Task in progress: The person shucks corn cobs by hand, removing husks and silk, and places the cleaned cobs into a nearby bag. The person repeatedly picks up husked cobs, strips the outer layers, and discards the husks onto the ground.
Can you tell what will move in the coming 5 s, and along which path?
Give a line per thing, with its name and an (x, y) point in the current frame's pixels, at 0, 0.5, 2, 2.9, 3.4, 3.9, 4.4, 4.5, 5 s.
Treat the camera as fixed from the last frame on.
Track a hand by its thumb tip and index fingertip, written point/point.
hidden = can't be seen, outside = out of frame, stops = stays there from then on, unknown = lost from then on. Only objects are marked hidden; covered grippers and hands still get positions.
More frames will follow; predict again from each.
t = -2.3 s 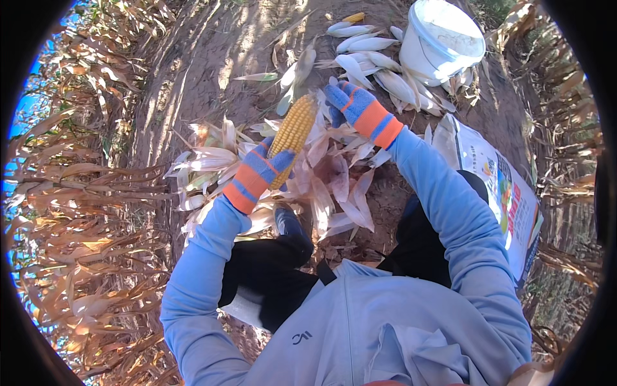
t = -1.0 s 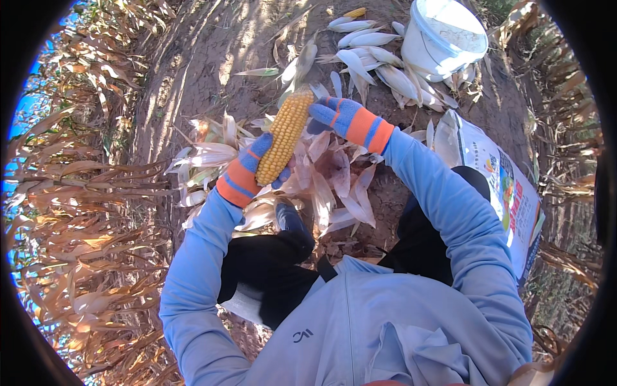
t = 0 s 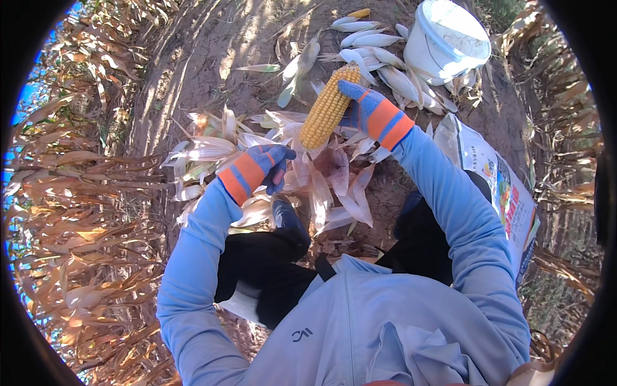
yellow shucked corn cob: (329, 107) (308, 116) hidden hidden hidden hidden hidden hidden hidden
clump of reddish-brown corn silk: hidden hidden hidden hidden hidden hidden (324, 173) (323, 178) (375, 175)
left hand: (282, 151)/(293, 158) (318, 143)/(319, 139) (292, 178)/(291, 173) (288, 163)/(283, 156) (283, 166)/(280, 157) (288, 171)/(285, 158) (292, 174)/(290, 160) stops
right hand: (341, 82)/(329, 85) (334, 87)/(310, 95) (393, 143)/(396, 132) (320, 188)/(319, 182) (361, 176)/(368, 172) (354, 224)/(353, 220) (333, 175)/(331, 164) (336, 185)/(331, 175) (385, 176)/(387, 167)

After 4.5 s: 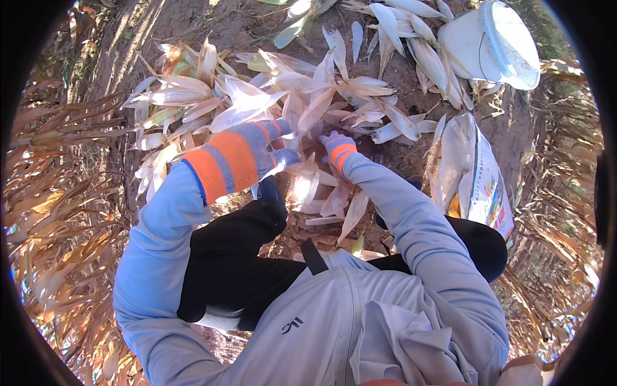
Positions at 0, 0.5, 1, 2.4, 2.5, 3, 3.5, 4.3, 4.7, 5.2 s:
clump of reddish-brown corn silk: (313, 143) (372, 151) (366, 145) (349, 162) (339, 170) (354, 145) (339, 154) (280, 181) (298, 130) (299, 106)
left hand: (291, 158)/(286, 134) (290, 160)/(288, 135) (289, 160)/(288, 140) (299, 162)/(299, 141) (290, 170)/(288, 148) (303, 173)/(300, 158) (284, 152)/(278, 138) (262, 154)/(257, 153) (259, 152)/(258, 156) (278, 158)/(276, 159)
right hand: (326, 153)/(323, 140) (383, 155)/(387, 145) (373, 150)/(374, 144) (356, 172)/(358, 159) (351, 184)/(351, 166) (364, 160)/(360, 156) (345, 167)/(353, 147) (292, 175)/(290, 174) (306, 136)/(298, 132) (306, 116)/(311, 101)

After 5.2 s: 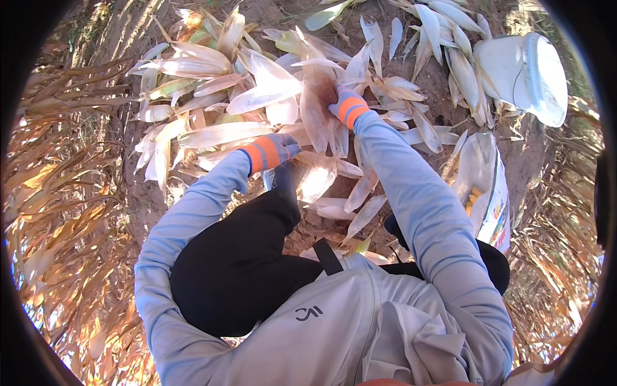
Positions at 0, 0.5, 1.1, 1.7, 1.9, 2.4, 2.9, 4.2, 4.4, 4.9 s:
clump of reddish-brown corn silk: (323, 95) (362, 189) (352, 124) (387, 76) (363, 104) (449, 108) (427, 136) stops
pale empty corn husk: (397, 90) (397, 90) (397, 90) (403, 91) (405, 92) (422, 112) stops
bunch of loose dry corn husks: (198, 66) (198, 66) (198, 66) (198, 66) (198, 66) (198, 66) (198, 66) (209, 54) (163, 62) (190, 41)
left hand: (298, 149)/(294, 150) (294, 152)/(292, 152) (298, 153)/(295, 154) (295, 155)/(293, 155) (293, 157)/(292, 156) (292, 157)/(290, 154) (289, 154)/(285, 148) (206, 62)/(203, 52) (150, 52)/(149, 44) (304, 141)/(299, 127)
right hand: (330, 107)/(337, 91) (378, 198)/(365, 187) (360, 132)/(361, 122) (383, 88)/(388, 76) (367, 117)/(366, 108) (455, 124)/(460, 112) (473, 145)/(478, 132) (466, 195)/(466, 167) (462, 195)/(462, 168) (459, 197)/(458, 169)

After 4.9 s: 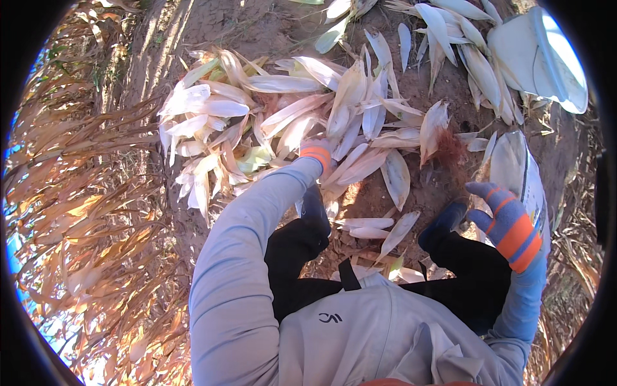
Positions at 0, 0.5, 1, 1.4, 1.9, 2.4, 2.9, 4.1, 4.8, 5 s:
tuft of reddish-brown corn silk: (273, 104) (268, 84) (263, 66) (266, 57) (271, 47) (270, 48) hidden hidden hidden (321, 105)
left hand: (332, 164)/(327, 150) (272, 98)/(258, 102) (269, 68)/(266, 70) (318, 95)/(310, 93) (268, 45)/(263, 47) (246, 44)/(256, 43) (310, 88)/(309, 75) (266, 91)/(257, 90) (311, 103)/(308, 94) (318, 114)/(316, 97)

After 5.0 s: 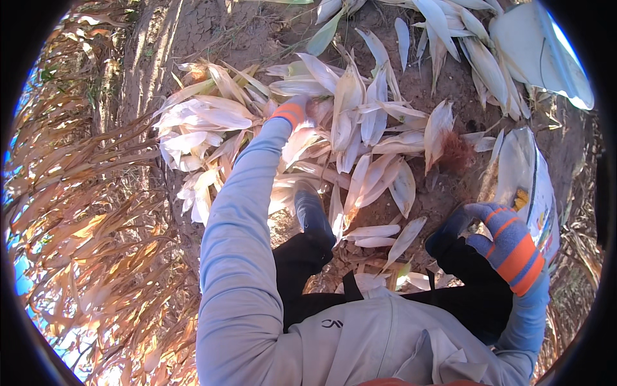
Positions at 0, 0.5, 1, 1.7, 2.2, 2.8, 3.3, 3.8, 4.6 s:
tuft of reddish-brown corn silk: (314, 113) (255, 76) (232, 148) (212, 153) (198, 157) (209, 163) (224, 159) (219, 158) (203, 157)
left hand: (313, 122)/(310, 103) (263, 79)/(251, 78) (229, 160)/(226, 153) (239, 160)/(235, 158) (190, 152)/(192, 150) (202, 155)/(203, 153) (235, 177)/(231, 166) (200, 158)/(195, 158) (214, 158)/(217, 144)
right hand: (473, 242)/(473, 210) (477, 241)/(474, 210) (476, 239)/(470, 210) (473, 233)/(469, 207) (473, 239)/(472, 213) (471, 243)/(468, 218) (467, 241)/(462, 216) (464, 245)/(458, 217) (442, 254)/(445, 223)

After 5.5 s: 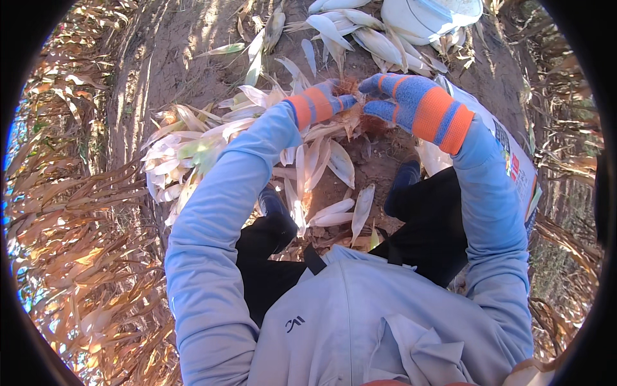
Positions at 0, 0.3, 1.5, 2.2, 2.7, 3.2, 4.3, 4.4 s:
tuft of reddish-brown corn silk: (346, 94) (363, 121) (364, 130) stops
left hand: (353, 101)/(351, 94) (365, 111)/(368, 106) (291, 47)/(315, 55) (304, 57)/(324, 66) (291, 47)/(311, 55) (330, 33)/(337, 43) (280, 23)/(305, 23) (287, 20)/(311, 22)
right hand: (372, 107)/(368, 88) (378, 92)/(373, 74) (362, 62)/(373, 59) (369, 54)/(377, 46) (351, 96)/(357, 75) (330, 77)/(334, 78) (301, 107)/(301, 117) (304, 105)/(301, 116)

